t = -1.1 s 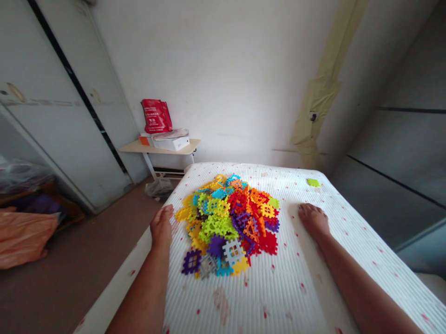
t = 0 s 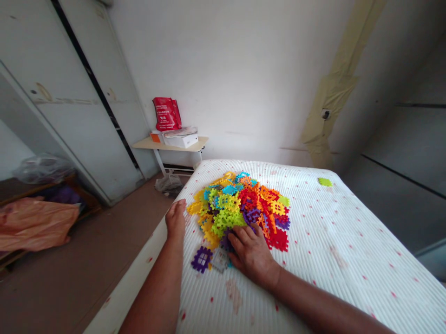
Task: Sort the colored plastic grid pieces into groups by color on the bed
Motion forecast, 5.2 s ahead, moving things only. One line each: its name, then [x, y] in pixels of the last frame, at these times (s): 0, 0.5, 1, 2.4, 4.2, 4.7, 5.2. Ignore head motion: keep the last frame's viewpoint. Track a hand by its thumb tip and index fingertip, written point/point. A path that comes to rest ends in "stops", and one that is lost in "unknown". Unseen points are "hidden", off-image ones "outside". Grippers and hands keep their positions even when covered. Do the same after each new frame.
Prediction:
light blue square piece: hidden hidden hidden [229, 193] [332, 191] stops
purple square piece: [227, 241] [237, 241] hidden [271, 249] stops
right hand: [229, 254]/[226, 237] [239, 253]/[237, 242] [232, 233]/[230, 215] [229, 199]/[228, 192] [327, 194]/[334, 193] [325, 192]/[333, 192] [337, 191]/[342, 192]

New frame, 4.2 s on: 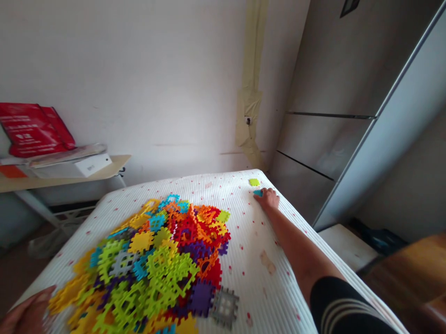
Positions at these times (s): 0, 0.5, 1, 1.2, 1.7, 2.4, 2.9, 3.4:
right hand: [256, 195]/[262, 192] [255, 193]/[261, 191] [263, 190]/[267, 189] [268, 193]/[268, 193] [265, 207]/[264, 204] [207, 298]/[206, 270] [192, 325]/[190, 300] [205, 291]/[197, 287]

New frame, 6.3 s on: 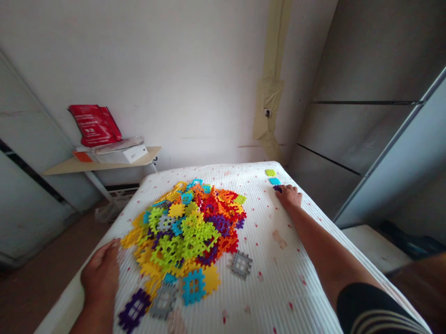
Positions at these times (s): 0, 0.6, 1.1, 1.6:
left hand: [118, 246]/[116, 241] [115, 245]/[116, 241] [116, 244]/[117, 240] [130, 242]/[132, 237]
right hand: [278, 192]/[279, 188] [242, 194]/[240, 193] [190, 225]/[196, 214] [177, 263]/[174, 239]

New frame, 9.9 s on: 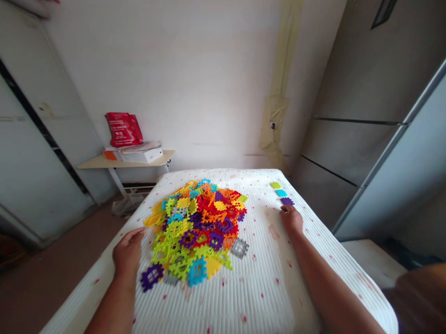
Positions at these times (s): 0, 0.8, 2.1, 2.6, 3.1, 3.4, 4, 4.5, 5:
yellow square piece: [220, 205] [219, 206] [287, 213] [294, 211] stops
right hand: [283, 211]/[279, 208] [217, 210]/[220, 205] [287, 218]/[290, 213] [293, 215]/[297, 210] [292, 215]/[297, 211] [295, 208]/[299, 204] [254, 220]/[252, 222] [244, 210]/[241, 210] [219, 198]/[221, 194]

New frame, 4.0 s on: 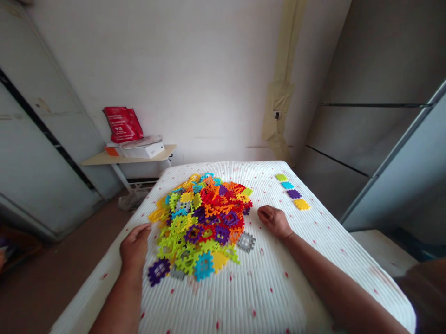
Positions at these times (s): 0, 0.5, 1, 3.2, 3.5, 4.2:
purple square piece: [223, 190] [223, 190] [223, 189] [294, 190] stops
right hand: [260, 213]/[258, 215] [249, 203]/[246, 203] [223, 191]/[225, 187] [293, 193]/[298, 193] [292, 194]/[297, 193] [259, 191]/[254, 185]

